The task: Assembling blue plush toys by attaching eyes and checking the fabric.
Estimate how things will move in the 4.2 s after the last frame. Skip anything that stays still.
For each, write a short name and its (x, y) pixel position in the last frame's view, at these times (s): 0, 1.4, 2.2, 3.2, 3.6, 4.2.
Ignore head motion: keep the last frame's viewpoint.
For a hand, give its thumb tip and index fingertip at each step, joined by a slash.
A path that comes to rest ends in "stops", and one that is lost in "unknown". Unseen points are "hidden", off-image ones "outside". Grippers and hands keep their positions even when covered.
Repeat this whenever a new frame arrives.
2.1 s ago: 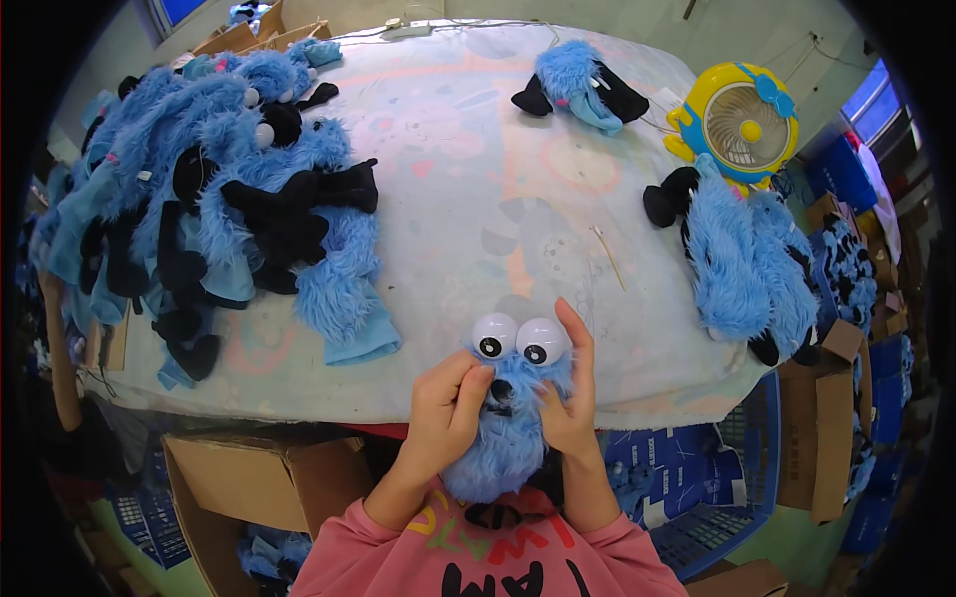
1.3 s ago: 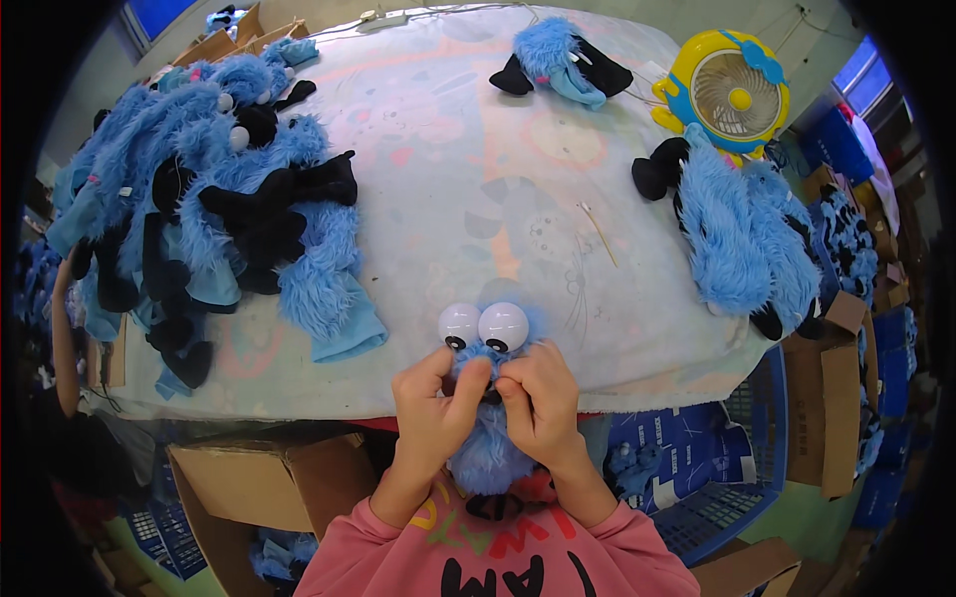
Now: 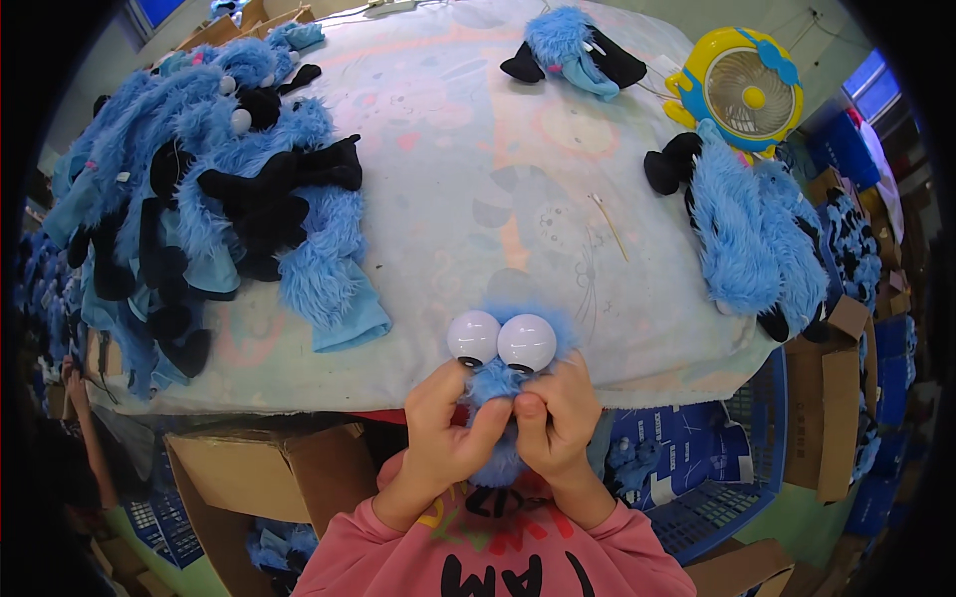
blue furry plush puppet: (499, 385) (496, 386) (499, 385) (508, 394) (521, 396) (510, 383)
left hand: (486, 398)/(491, 396) (477, 401)/(483, 393) (489, 410)/(483, 425) (487, 412)/(477, 438) (499, 418)/(494, 422) (503, 402)/(494, 411)
right hand: (513, 391)/(521, 396) (498, 408)/(506, 402) (509, 413)/(516, 408) (505, 432)/(521, 415) (520, 439)/(536, 414) (527, 415)/(537, 399)

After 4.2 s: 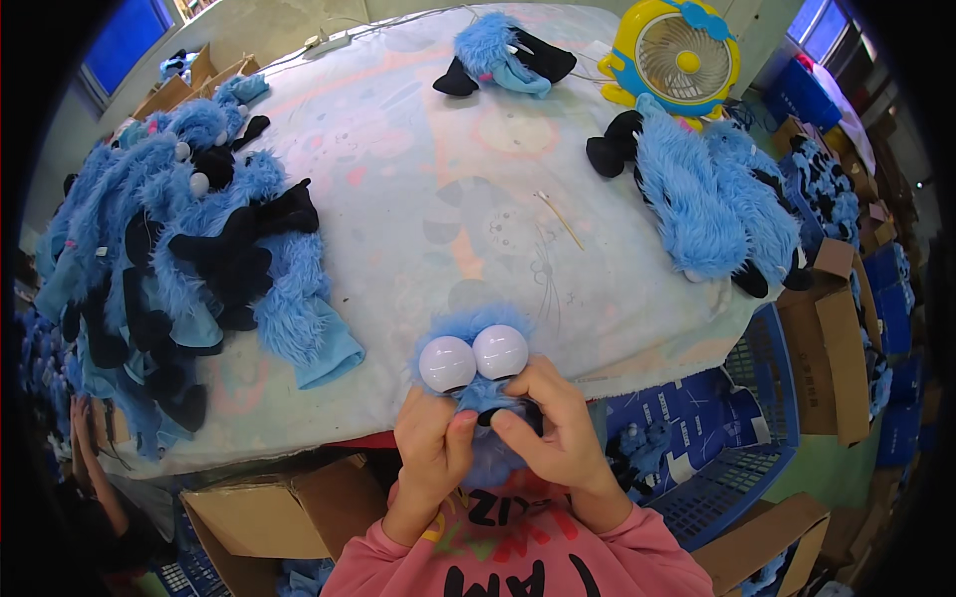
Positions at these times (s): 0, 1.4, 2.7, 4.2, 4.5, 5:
blue furry plush puppet: (478, 388) (486, 377) (475, 383) (388, 378) (332, 372) (356, 352)
left hand: (474, 407)/(470, 417) (474, 403)/(474, 381) (456, 394)/(460, 408) (305, 375)/(307, 347) (257, 381)/(245, 353) (273, 366)/(274, 336)
right hand: (499, 416)/(505, 399) (510, 383)/(508, 389) (487, 392)/(492, 395) (517, 433)/(502, 389) (501, 435)/(485, 407) (509, 385)/(510, 341)

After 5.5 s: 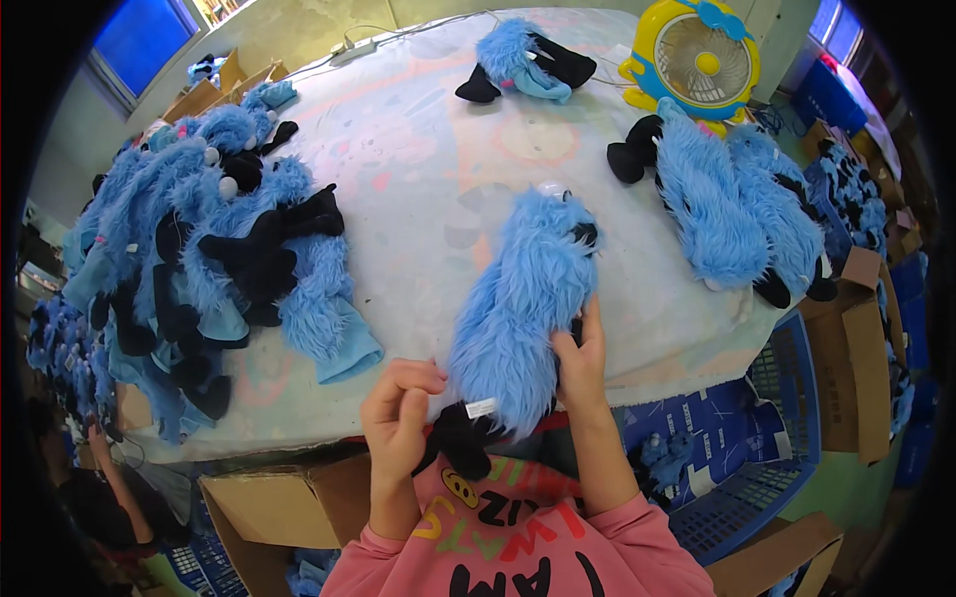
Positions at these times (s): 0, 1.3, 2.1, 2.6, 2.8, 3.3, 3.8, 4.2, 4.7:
blue furry plush puppet: (523, 313) (454, 318) (464, 300) (457, 301) (457, 297) (465, 305) (460, 301) (466, 304) (471, 298)
left hand: (425, 391)/(441, 388) (443, 366)/(439, 342) (442, 353)/(433, 344) (429, 348)/(424, 336) (434, 356)/(428, 336) (443, 361)/(442, 338) (440, 357)/(439, 341) (449, 360)/(451, 342) (415, 351)/(412, 333)
right hand: (547, 331)/(561, 283) (477, 319)/(474, 272) (534, 422)/(510, 379) outside outside outside outside outside (503, 331)/(509, 302)

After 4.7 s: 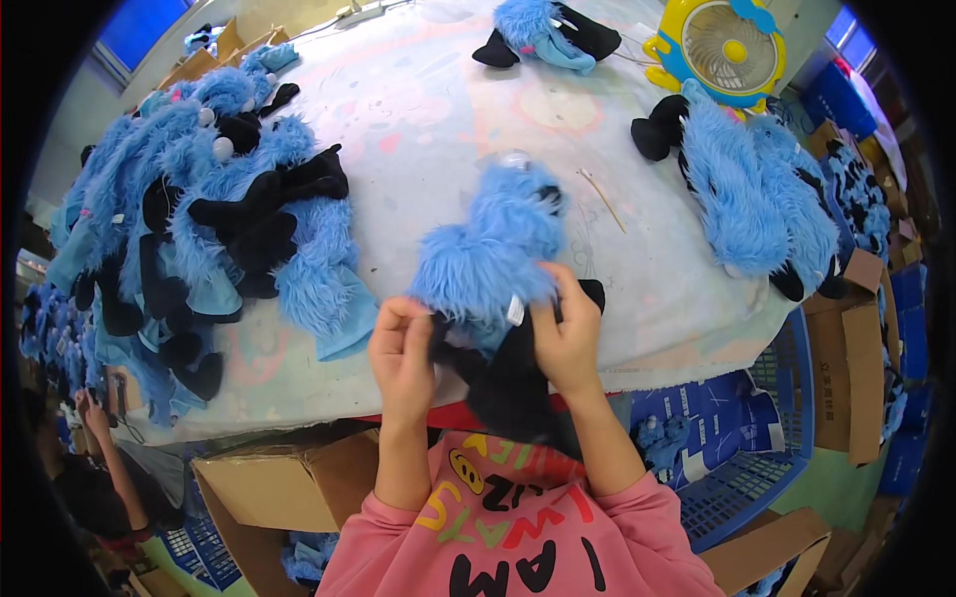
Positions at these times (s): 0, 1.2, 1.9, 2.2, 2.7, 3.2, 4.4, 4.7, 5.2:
blue furry plush puppet: (490, 269) (461, 290) (533, 274) (544, 263) (497, 258) (518, 243) (502, 225) (489, 241) (482, 263)
left hand: (427, 324)/(424, 305) (454, 363)/(466, 316) (488, 406)/(495, 375) (431, 395)/(418, 392) (411, 359)/(391, 347) (438, 475)/(436, 469) (423, 352)/(403, 336) (357, 315)/(352, 304) (509, 393)/(504, 353)
right hand: (523, 306)/(530, 275) (514, 298)/(506, 288) (568, 260)/(574, 226) (600, 238)/(596, 216) (532, 305)/(555, 257) (532, 311)/(548, 272) (520, 320)/(535, 284) (562, 298)/(555, 263) (525, 335)/(525, 286)

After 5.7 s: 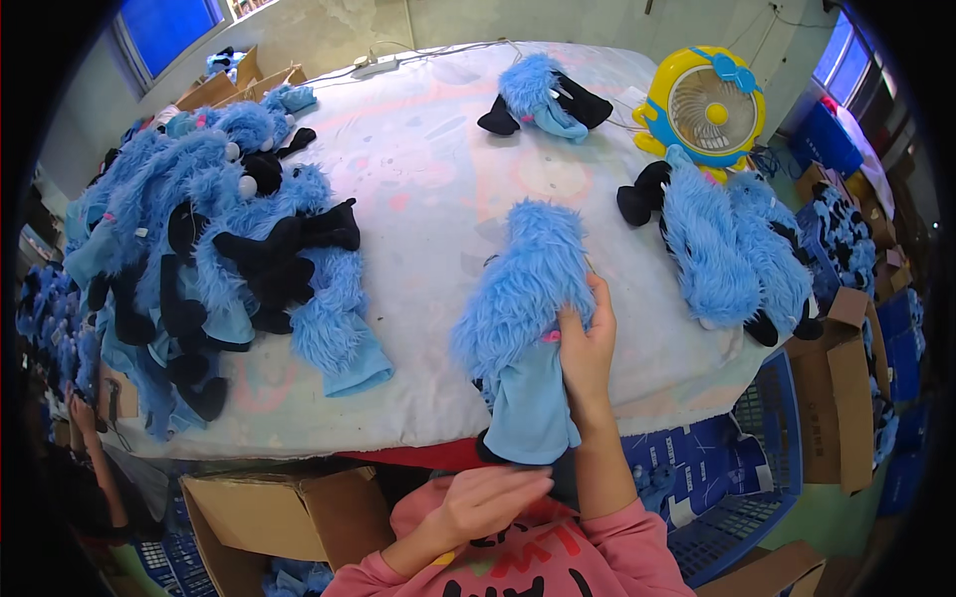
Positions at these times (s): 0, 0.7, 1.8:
blue furry plush puppet: (526, 306) (474, 292) (485, 284)
left hand: (529, 492)/(539, 475) (434, 400)/(424, 396) (464, 407)/(458, 384)
right hand: (555, 305)/(573, 272) (494, 379)/(505, 358) (486, 374)/(490, 373)

